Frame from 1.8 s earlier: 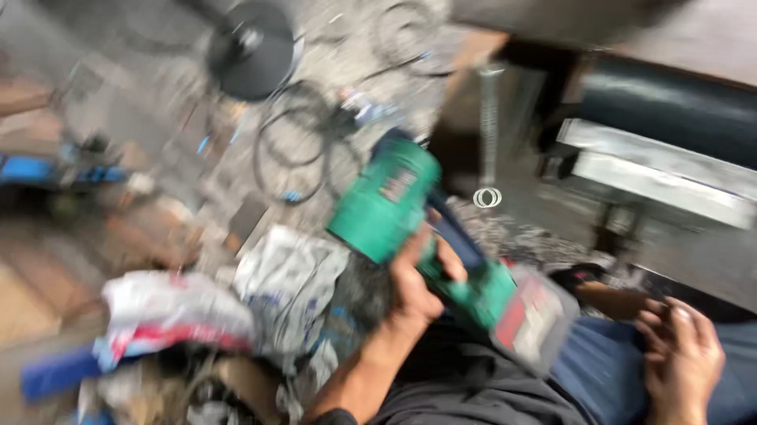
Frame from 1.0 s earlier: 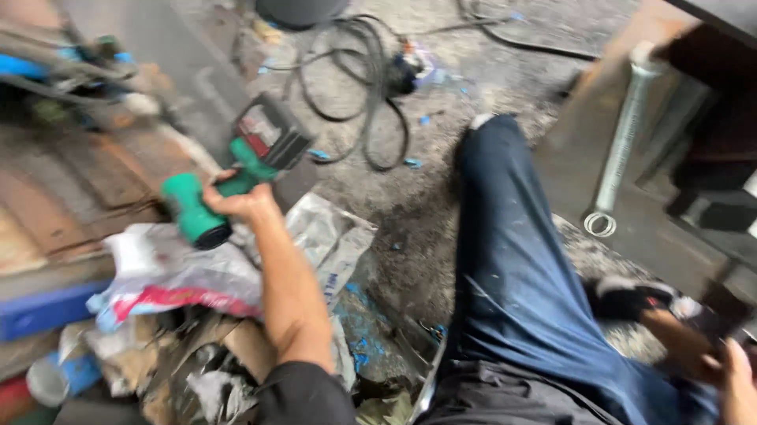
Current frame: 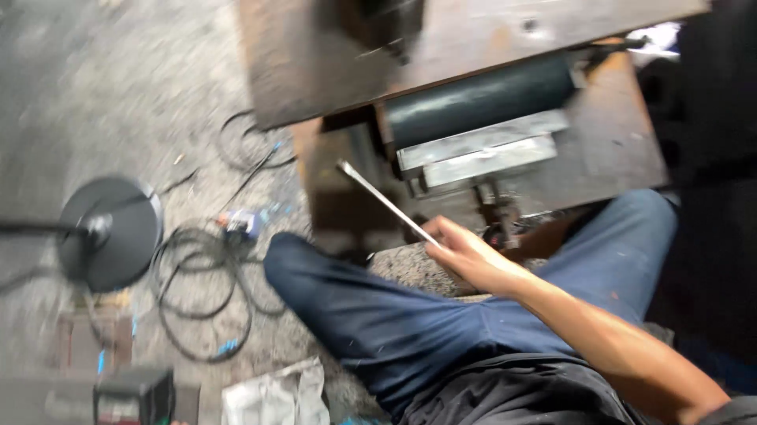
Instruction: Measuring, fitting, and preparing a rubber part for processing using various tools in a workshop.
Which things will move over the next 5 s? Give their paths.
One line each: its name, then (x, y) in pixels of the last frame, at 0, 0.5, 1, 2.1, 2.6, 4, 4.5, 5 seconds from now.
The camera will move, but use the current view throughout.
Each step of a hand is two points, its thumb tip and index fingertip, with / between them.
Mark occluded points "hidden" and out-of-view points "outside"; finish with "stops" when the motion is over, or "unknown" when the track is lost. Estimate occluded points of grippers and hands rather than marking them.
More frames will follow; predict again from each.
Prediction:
silver combination wrench: (390, 205) outside outside (671, 101) (648, 110) stops
steel hex clamp bolt: (609, 50) (609, 50) (639, 62) (641, 57) (628, 63) hidden hidden hidden
right hand: (429, 246)/(425, 237) outside outside (650, 138)/(664, 122) (671, 45)/(656, 54) unknown

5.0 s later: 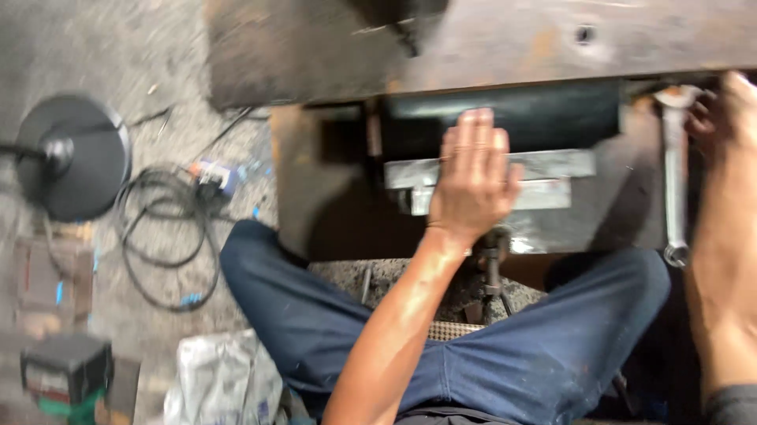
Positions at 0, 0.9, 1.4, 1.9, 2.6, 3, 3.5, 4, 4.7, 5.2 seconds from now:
silver combination wrench: (675, 175) (675, 175) (675, 175) (675, 175) (659, 156) (655, 195) (692, 136) (686, 175) stops
welded square steel tube spacer: (491, 183) (491, 183) (491, 183) (491, 183) (491, 183) (491, 183) (491, 183) (472, 185) (465, 194) (482, 197)
small steel end plate bracket: (623, 109) (623, 109) (618, 173) (721, 17) hidden hidden hidden hidden (702, 36) (702, 36)
long steel clamp bolt: (492, 269) (492, 269) (492, 269) (492, 269) (474, 245) (482, 249) (485, 242) (483, 248) (488, 265) (487, 268)
left hand: (518, 166)/(497, 131) (520, 165)/(510, 128) (517, 157)/(506, 119) (510, 160)/(498, 121) (492, 265)/(483, 267) (490, 255)/(486, 288) (469, 265)/(498, 267) (473, 274)/(492, 281) (485, 286)/(495, 284) (478, 291)/(495, 287)

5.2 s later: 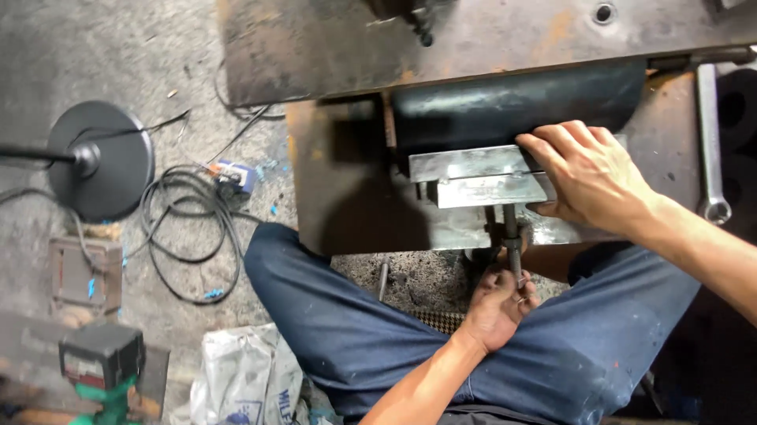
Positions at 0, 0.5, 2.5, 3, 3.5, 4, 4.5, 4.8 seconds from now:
silver combination wrench: (710, 136) (710, 136) hidden (669, 143) (679, 176) (753, 84) (642, 46) (642, 46)
black D-shaped rubber block: (518, 109) (518, 109) (518, 109) (518, 109) (518, 109) (518, 109) (518, 109) (517, 126)
welded square steel tube spacer: (503, 175) (504, 178) outside outside stops
long steel clamp bolt: (512, 246) (513, 254) (472, 258) (536, 251) (574, 238) (631, 231) stops
left hand: (503, 270)/(521, 265) (504, 279)/(522, 274) (453, 264)/(479, 277) (468, 270)/(477, 269) (452, 273)/(467, 273) (447, 270)/(453, 267) (435, 268)/(441, 261) (431, 227)/(432, 214)
right hand: (538, 212)/(523, 135) (551, 216)/(534, 139) outside (677, 161)/(707, 155) (687, 210)/(687, 212) (735, 113)/outside (658, 103)/(656, 112) (581, 122)/(581, 119)

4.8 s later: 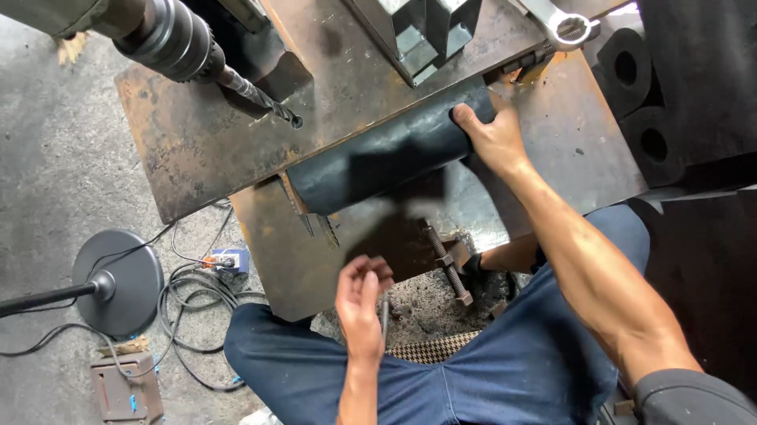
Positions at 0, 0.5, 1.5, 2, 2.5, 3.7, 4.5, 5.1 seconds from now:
black D-shaped rubber block: (390, 151) (460, 183) (546, 198) (527, 243) (503, 253) (537, 245) (568, 234) (619, 241)
left hand: (371, 275)/(371, 260) (371, 229)/(338, 218) (614, 223)/(552, 183) (503, 296)/(470, 281) (470, 322)/(441, 298) (465, 239)/(455, 225) (611, 266)/(616, 214) (553, 249)/(545, 211)
right hand: (456, 112)/(463, 103) (541, 201)/(545, 187) (676, 229)/(615, 201) (648, 239)/(598, 218) (588, 221)/(615, 176) (636, 256)/(627, 251) (610, 344)/(622, 327) outside

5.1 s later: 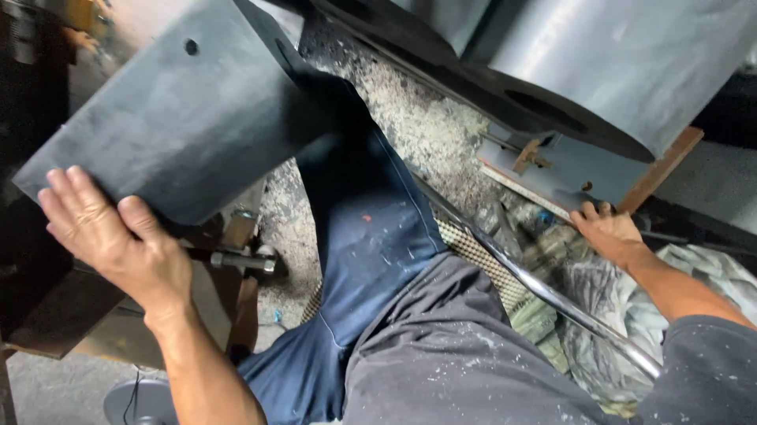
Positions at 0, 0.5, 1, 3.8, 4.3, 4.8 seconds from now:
black D-shaped rubber block: (172, 118) (110, 151) (120, 240) (179, 174) (188, 168) (240, 143)
measuring tape strip: (538, 198) (552, 212) (291, 284) (130, 216) (125, 214) (168, 192)
left hand: (133, 197)/(81, 172) (127, 246)/(62, 235) (118, 341)/(156, 299) (93, 253)/(115, 248) (85, 253)/(115, 250) (87, 248)/(114, 247)
right hand: (590, 233)/(581, 216) (626, 258)/(605, 233) (504, 244)/(448, 235) unknown

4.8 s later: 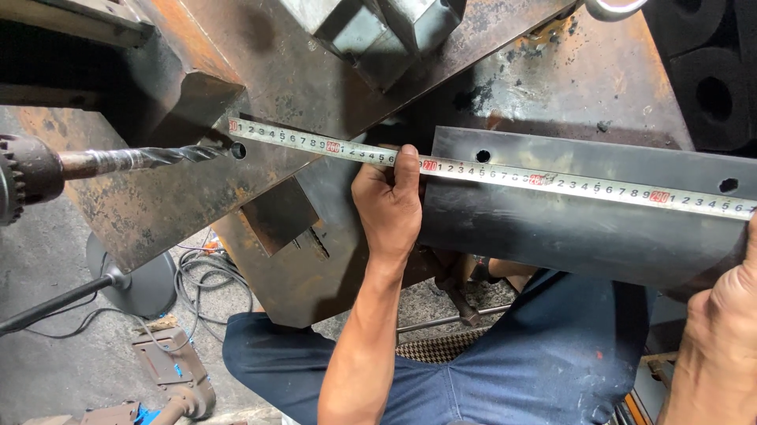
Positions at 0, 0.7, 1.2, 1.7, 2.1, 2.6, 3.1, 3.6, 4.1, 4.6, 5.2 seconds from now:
black D-shaped rubber block: (588, 210) (587, 219) (605, 218) (593, 206) (582, 200) (592, 189) (592, 189) (592, 189) (608, 181) (594, 205) (585, 215)
measuring tape strip: (497, 175) (501, 180) (549, 177) (609, 191) (616, 189) (636, 279) (610, 405) (577, 410) (612, 422) hidden hidden
left hand: (410, 148)/(419, 167) (414, 149)/(422, 170) (461, 126)/(459, 150) (493, 125)/(495, 148) (491, 120)/(491, 136) (504, 201)/(502, 218) (639, 382)/(635, 364) (544, 278)/(542, 266) (584, 254)/(564, 213) (532, 165)/(508, 173) (501, 172)/(498, 169)
right hand: (755, 219)/(735, 201) outside/(742, 210) outside outside outside outside outside outside outside outside (731, 314)/(721, 276)

